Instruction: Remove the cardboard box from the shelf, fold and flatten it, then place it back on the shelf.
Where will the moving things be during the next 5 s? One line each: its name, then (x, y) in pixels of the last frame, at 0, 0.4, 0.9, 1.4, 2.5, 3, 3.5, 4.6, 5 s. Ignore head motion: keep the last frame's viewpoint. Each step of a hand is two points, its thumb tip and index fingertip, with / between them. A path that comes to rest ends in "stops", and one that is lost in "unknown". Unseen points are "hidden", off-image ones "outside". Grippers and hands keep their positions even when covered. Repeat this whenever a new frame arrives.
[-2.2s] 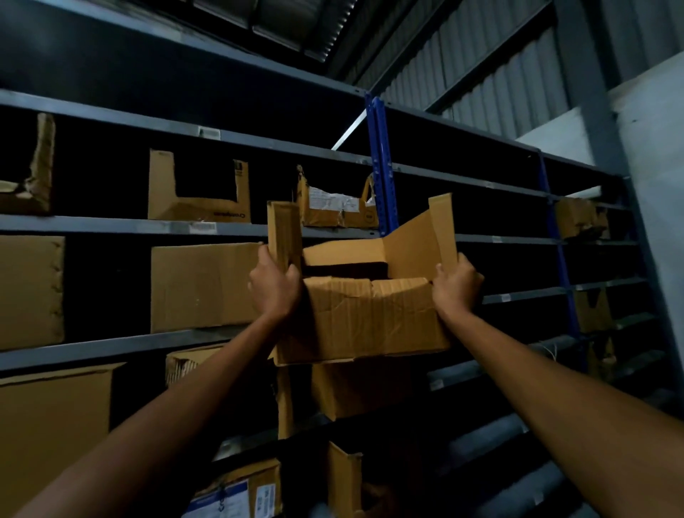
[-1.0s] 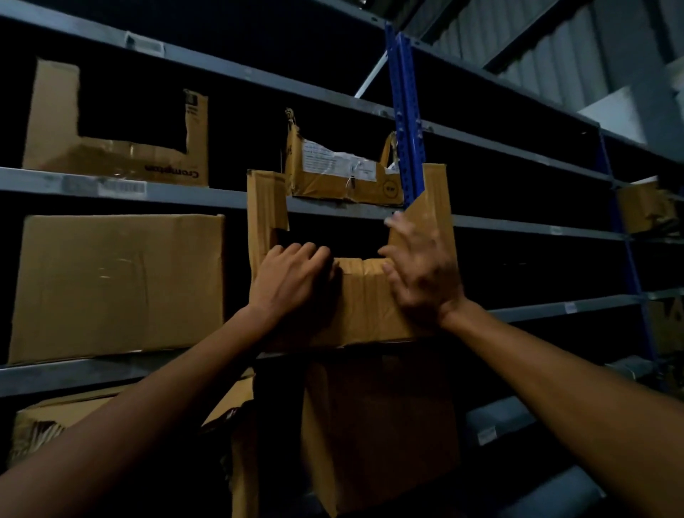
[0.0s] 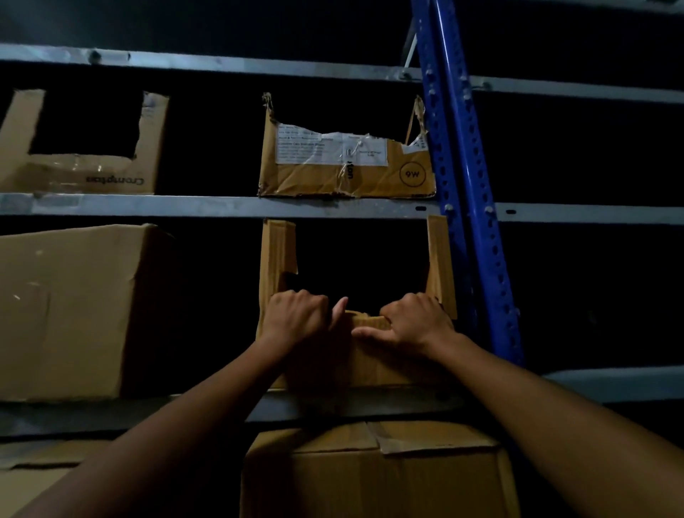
taped cardboard bin with torn corners: (69, 312) (69, 312) (69, 312) (69, 312) (69, 312) (69, 312) (69, 312) (36, 306) outside
left hand: (348, 294)/(316, 313) (348, 290)/(315, 321) (353, 292)/(320, 321) (346, 294)/(320, 316) (334, 353)/(326, 308) (226, 314)/(228, 275) outside outside outside
right hand: (357, 327)/(396, 329) (363, 330)/(399, 331) (367, 329)/(398, 331) (361, 328)/(398, 331) (388, 356)/(386, 304) (312, 323)/(309, 265) (77, 317)/(92, 266) (13, 321)/(86, 301) outside

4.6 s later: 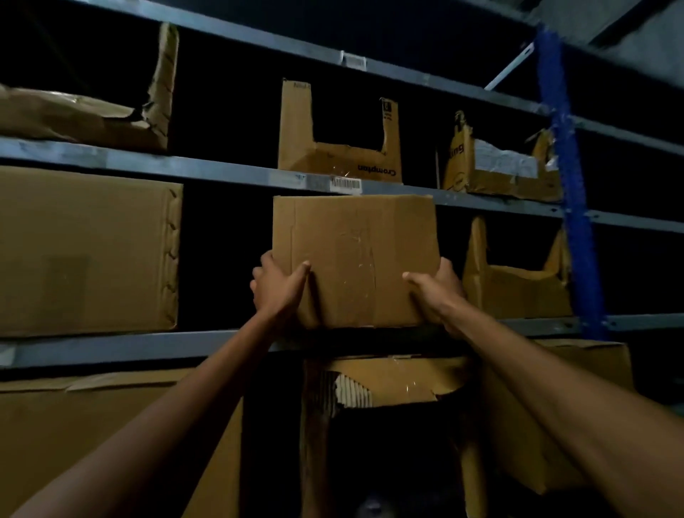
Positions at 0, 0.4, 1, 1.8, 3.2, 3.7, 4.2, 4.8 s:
taped cardboard bin with torn corners: (356, 262) (323, 229) (309, 87) hidden hidden hidden hidden hidden
left hand: (306, 262)/(270, 255) (232, 237)/(224, 234) (106, 97)/(137, 135) unknown
right hand: (406, 271)/(430, 260) (381, 216)/(443, 231) outside unknown

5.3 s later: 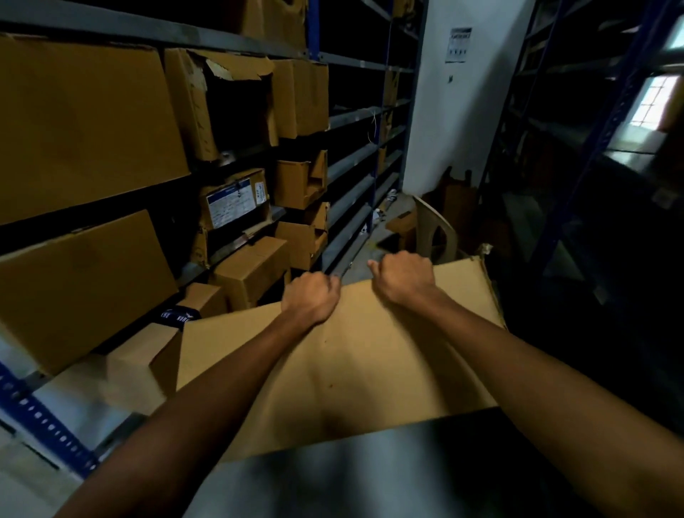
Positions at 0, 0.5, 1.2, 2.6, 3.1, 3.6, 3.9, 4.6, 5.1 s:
taped cardboard bin with torn corners: (347, 358) (357, 365) (395, 401) (375, 208) (366, 89) outside outside outside outside
left hand: (335, 273)/(322, 295) (333, 271)/(322, 299) (360, 308)/(346, 283) (319, 163)/(301, 138) (267, 36)/outside outside outside outside outside
right hand: (370, 257)/(387, 271) (363, 273)/(386, 243) (350, 260)/(353, 260) (460, 189)/(461, 188) (487, 71)/(482, 60) outside outside outside outside

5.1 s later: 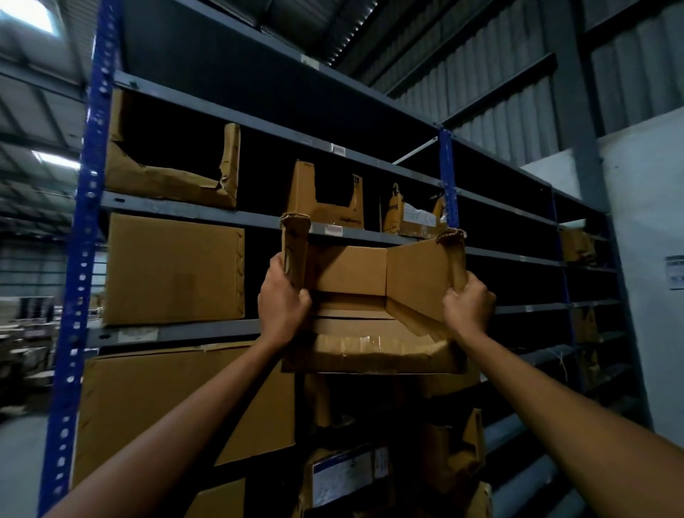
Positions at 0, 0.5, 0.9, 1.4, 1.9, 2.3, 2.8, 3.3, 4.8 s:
taped cardboard bin with torn corners: (371, 302) (359, 296) (356, 283) (371, 281) (360, 285) (335, 284) stops
left hand: (302, 288)/(285, 256) (303, 281)/(288, 255) (331, 267)/(316, 240) (365, 297)/(347, 297) (363, 296)/(341, 308) (338, 295)/(320, 303) (336, 296)/(321, 306) (334, 294)/(317, 303) (336, 303)/(319, 298)
right hand: (452, 290)/(453, 281) (421, 278)/(427, 277) (393, 265)/(409, 241) (387, 308)/(386, 300) (378, 308)/(373, 306) (343, 305)/(352, 306) (341, 307)/(345, 308) (340, 306)/(342, 306) (344, 305)/(345, 299)

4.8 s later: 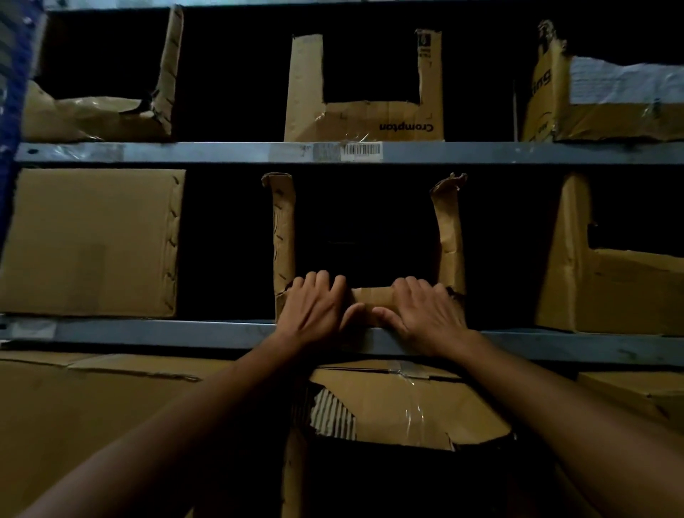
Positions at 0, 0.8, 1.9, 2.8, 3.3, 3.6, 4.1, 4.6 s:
cardboard box with stapled seam: (91, 244) (91, 244) (91, 244) (107, 244) (86, 239) (9, 223) outside outside
left hand: (360, 300)/(334, 290) (360, 254)/(340, 189) outside (40, 245)/(10, 216) (5, 253)/outside outside outside outside
right hand: (374, 307)/(397, 294) (362, 269)/(388, 203) (45, 246)/(44, 170) (153, 244)/(201, 219) (127, 247)/(191, 269) (48, 231)/(124, 254) outside outside

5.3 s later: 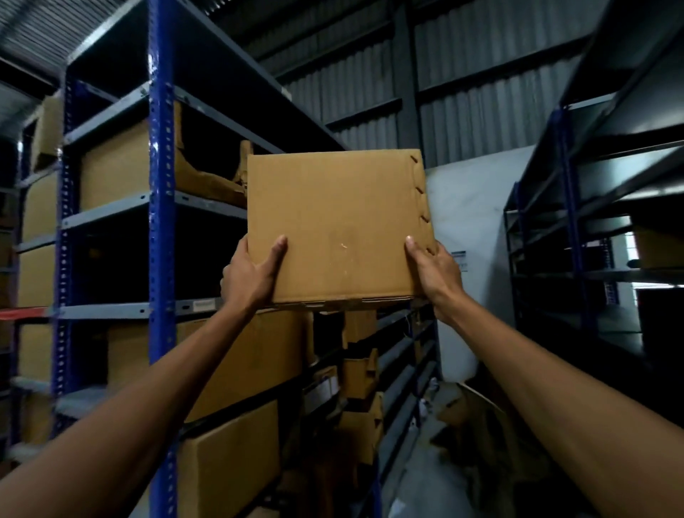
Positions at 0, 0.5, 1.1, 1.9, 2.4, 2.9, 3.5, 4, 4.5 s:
cardboard box with stapled seam: (340, 228) (365, 365) (369, 467) outside outside outside outside outside outside
left hand: (283, 237)/(258, 233) (309, 359)/(291, 362) (314, 434)/(307, 449) (339, 450)/(317, 468) (393, 459)/(391, 486) (321, 489)/(327, 507) (325, 503)/outside (363, 497)/outside (398, 486)/outside
right hand: (408, 235)/(416, 236) (433, 346)/(430, 348) (431, 411)/(427, 426) (437, 434)/(428, 452) (405, 453)/(401, 480) (385, 491)/outside outside (376, 495)/outside (394, 484)/(408, 501)

